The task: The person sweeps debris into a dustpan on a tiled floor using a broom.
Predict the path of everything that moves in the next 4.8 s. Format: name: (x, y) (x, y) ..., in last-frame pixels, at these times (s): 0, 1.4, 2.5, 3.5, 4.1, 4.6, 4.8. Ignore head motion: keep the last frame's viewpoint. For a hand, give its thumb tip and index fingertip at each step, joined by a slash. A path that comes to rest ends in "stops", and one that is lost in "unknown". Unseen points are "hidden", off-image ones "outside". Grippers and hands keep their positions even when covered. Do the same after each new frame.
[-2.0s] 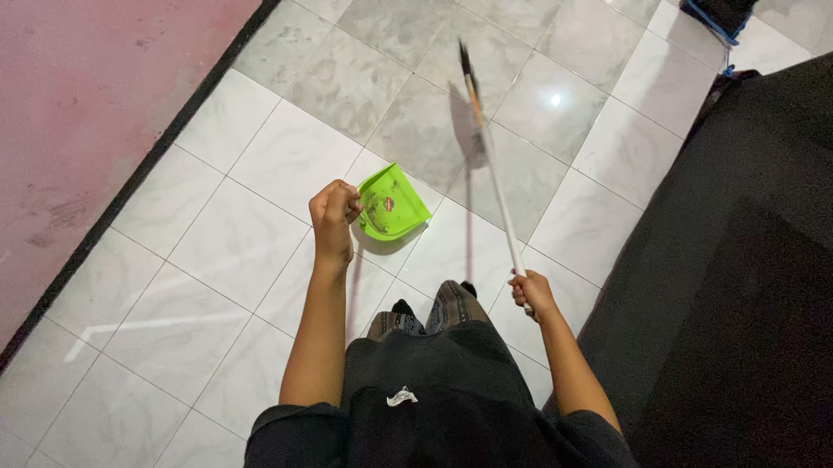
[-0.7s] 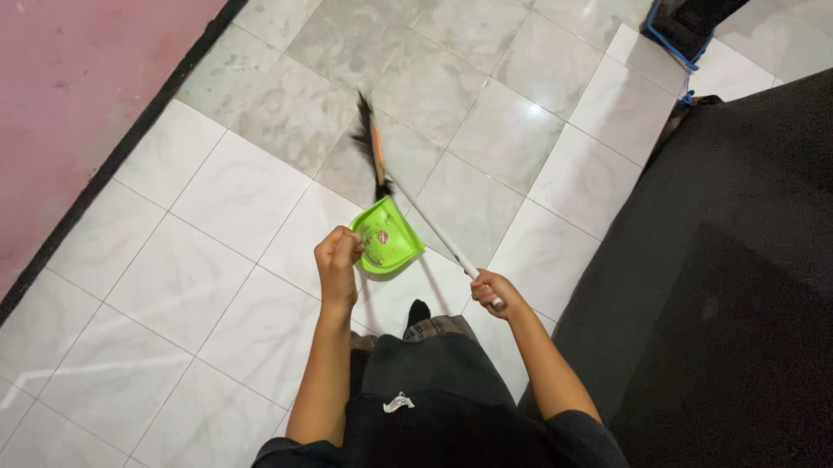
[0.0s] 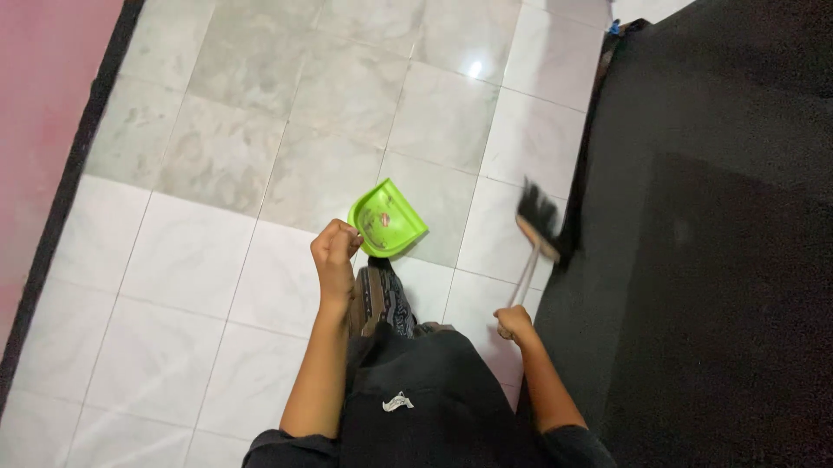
green long-handled dustpan: (387, 220) (430, 105) (425, 16) (279, 125) (271, 205) (287, 261) (305, 286)
black-bristled broom with white handle: (538, 244) (564, 89) outside (253, 16) (357, 79) (223, 193) (210, 279)
left hand: (348, 231)/(353, 243) (395, 104)/(402, 114) (415, 50)/(424, 56) (290, 163)/(299, 164) (296, 233)/(304, 232) (316, 284)/(325, 281) (335, 302)/(343, 300)
right hand: (495, 309)/(502, 315) (539, 196)/(548, 195) (492, 68)/(503, 65) (397, 54)/(399, 38) (376, 134)/(378, 130) (340, 177)/(341, 173) (352, 208)/(344, 206)

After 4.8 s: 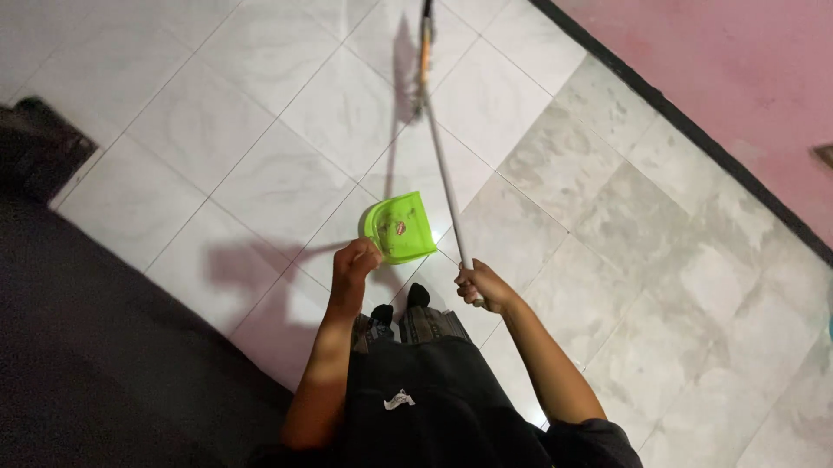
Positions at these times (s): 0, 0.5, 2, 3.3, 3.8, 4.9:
green long-handled dustpan: (400, 229) (364, 258) (342, 172) (412, 102) (438, 100) (433, 112)
black-bristled broom with white handle: (428, 107) (294, 231) (309, 145) (581, 91) (565, 190) (481, 109)
left hand: (373, 259)/(371, 266) (352, 296)/(353, 301) (318, 192)/(317, 203) (385, 94)/(379, 108) (432, 59)/(425, 77) (459, 27)/(444, 53)
right hand: (459, 281)/(463, 273) (406, 252)/(398, 258) (405, 200)/(394, 204) (523, 228)/(527, 229) (518, 232)/(512, 235) (514, 265)/(524, 252)

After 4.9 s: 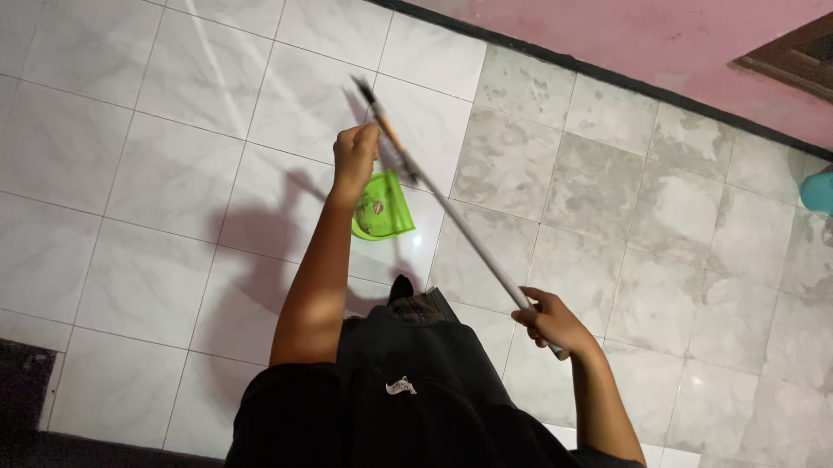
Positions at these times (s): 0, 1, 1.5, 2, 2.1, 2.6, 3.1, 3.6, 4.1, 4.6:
green long-handled dustpan: (381, 208) (367, 201) (364, 194) (375, 206) (377, 207) (377, 180) (387, 167) (383, 183) (366, 185) (388, 209)
black-bristled broom with white handle: (423, 179) (391, 191) (509, 172) (507, 204) (505, 198) (407, 171) (515, 166) (493, 277) (444, 140) (559, 205)
left hand: (374, 128)/(370, 153) (360, 111)/(354, 128) (356, 139)/(355, 157) (372, 140)/(368, 156) (373, 137)/(371, 155) (391, 109)/(384, 126) (368, 115)/(364, 131) (333, 151)/(339, 165) (345, 160)/(345, 175) (348, 198)/(347, 211)
right hand: (515, 315)/(518, 293) (502, 290)/(496, 274) (523, 284)/(526, 278) (496, 278)/(504, 285) (488, 279)/(495, 284) (456, 282)/(456, 277) (490, 301)/(501, 293) (449, 277)/(447, 277) (467, 248)/(467, 242) (504, 278)/(508, 278)

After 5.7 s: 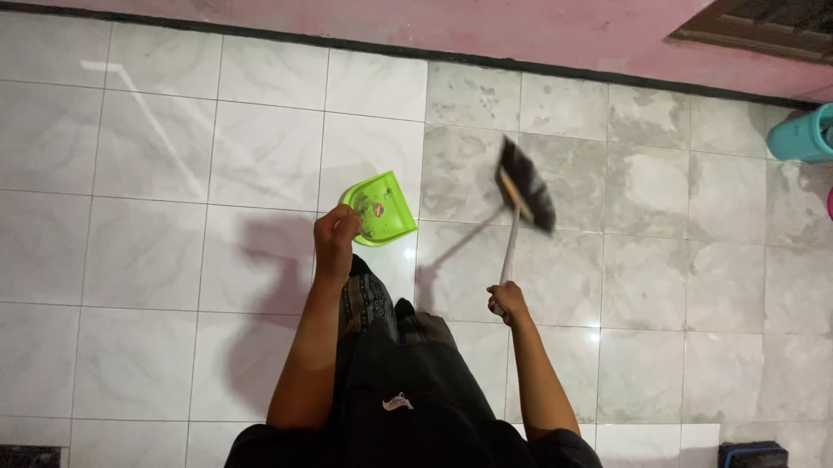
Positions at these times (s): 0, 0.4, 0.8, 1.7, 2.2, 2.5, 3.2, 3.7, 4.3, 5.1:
green long-handled dustpan: (380, 209) (377, 211) (347, 190) (334, 182) (340, 182) (340, 196) (331, 193) (340, 179) (313, 216) (307, 254)
black-bristled broom with white handle: (517, 212) (501, 175) (407, 106) (410, 96) (405, 106) (369, 191) (445, 130) (391, 167) (417, 109) (338, 241)
left hand: (353, 217)/(349, 234) (334, 213)/(338, 228) (317, 195)/(321, 211) (299, 158)/(303, 176) (309, 132)/(318, 150) (311, 133)/(318, 150) (279, 159)/(286, 172) (304, 122)/(313, 134) (257, 163)/(267, 177) (263, 196)/(272, 211)
right hand: (490, 289)/(494, 288) (477, 251)/(480, 251) (453, 214)/(452, 204) (505, 190)/(507, 187) (465, 217)/(473, 197) (480, 245)/(473, 236) (523, 225)/(527, 213) (465, 249)/(467, 241) (481, 230)/(491, 223) (459, 301)/(461, 289)

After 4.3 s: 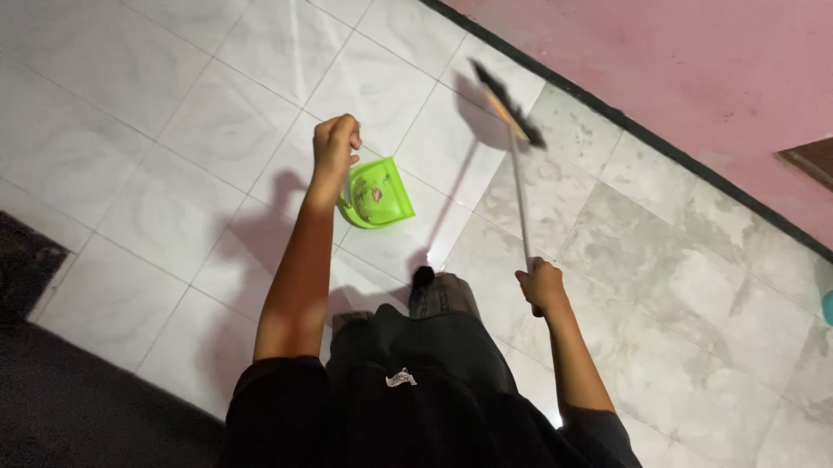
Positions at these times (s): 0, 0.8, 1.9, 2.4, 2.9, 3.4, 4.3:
green long-handled dustpan: (377, 195) (353, 226) (282, 307) (261, 300) (287, 260) (244, 236) (76, 247)
black-bristled broom with white handle: (512, 133) (381, 221) (362, 232) (235, 198) (310, 176) (279, 128) (228, 145)
left hand: (351, 124)/(354, 140) (338, 154)/(340, 171) (246, 308)/(243, 324) (225, 306)/(229, 320) (262, 266)/(268, 276) (209, 252)/(219, 263) (73, 261)/(75, 277)
right hand: (517, 273)/(528, 271) (468, 332)/(473, 320) (416, 311)/(413, 311) (366, 286)/(364, 282) (413, 246)/(414, 249) (369, 231)/(372, 234) (326, 230)/(316, 229)

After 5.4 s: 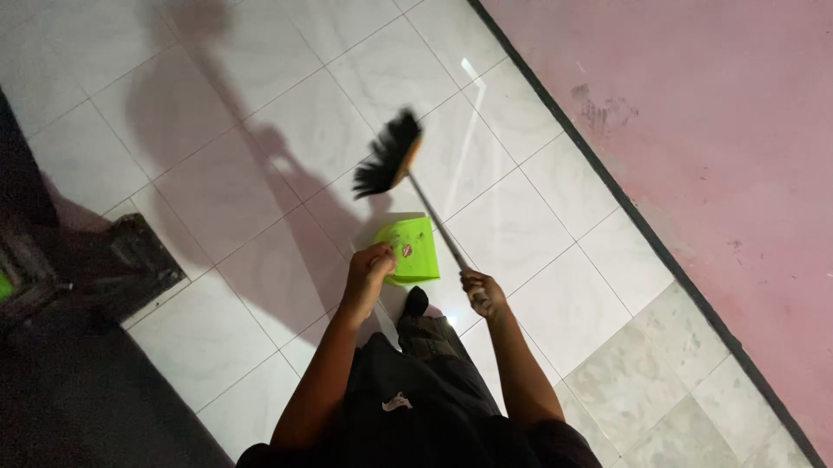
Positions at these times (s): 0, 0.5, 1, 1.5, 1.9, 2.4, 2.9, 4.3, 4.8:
green long-handled dustpan: (409, 251) (422, 242) (438, 256) (460, 259) (494, 267) (513, 342) (496, 370) (550, 367) (558, 365)
black-bristled broom with white handle: (409, 173) (539, 226) (453, 165) (505, 184) (582, 269) (563, 344) (527, 257) (674, 367) (624, 329)
left hand: (391, 260)/(387, 271) (400, 258)/(401, 265) (413, 265)/(411, 274) (439, 276)/(434, 283) (464, 282)/(462, 291) (477, 327)/(475, 337) (474, 362)/(465, 369) (565, 331)/(553, 342) (586, 328)/(564, 337)
right hand: (467, 271)/(461, 272) (543, 313)/(537, 313) (503, 305)/(491, 298) (496, 299)/(492, 295) (540, 348)/(532, 346) (538, 434)/(532, 432) (496, 409)/(484, 393) (597, 466)/(608, 465) (560, 413)/(565, 424)

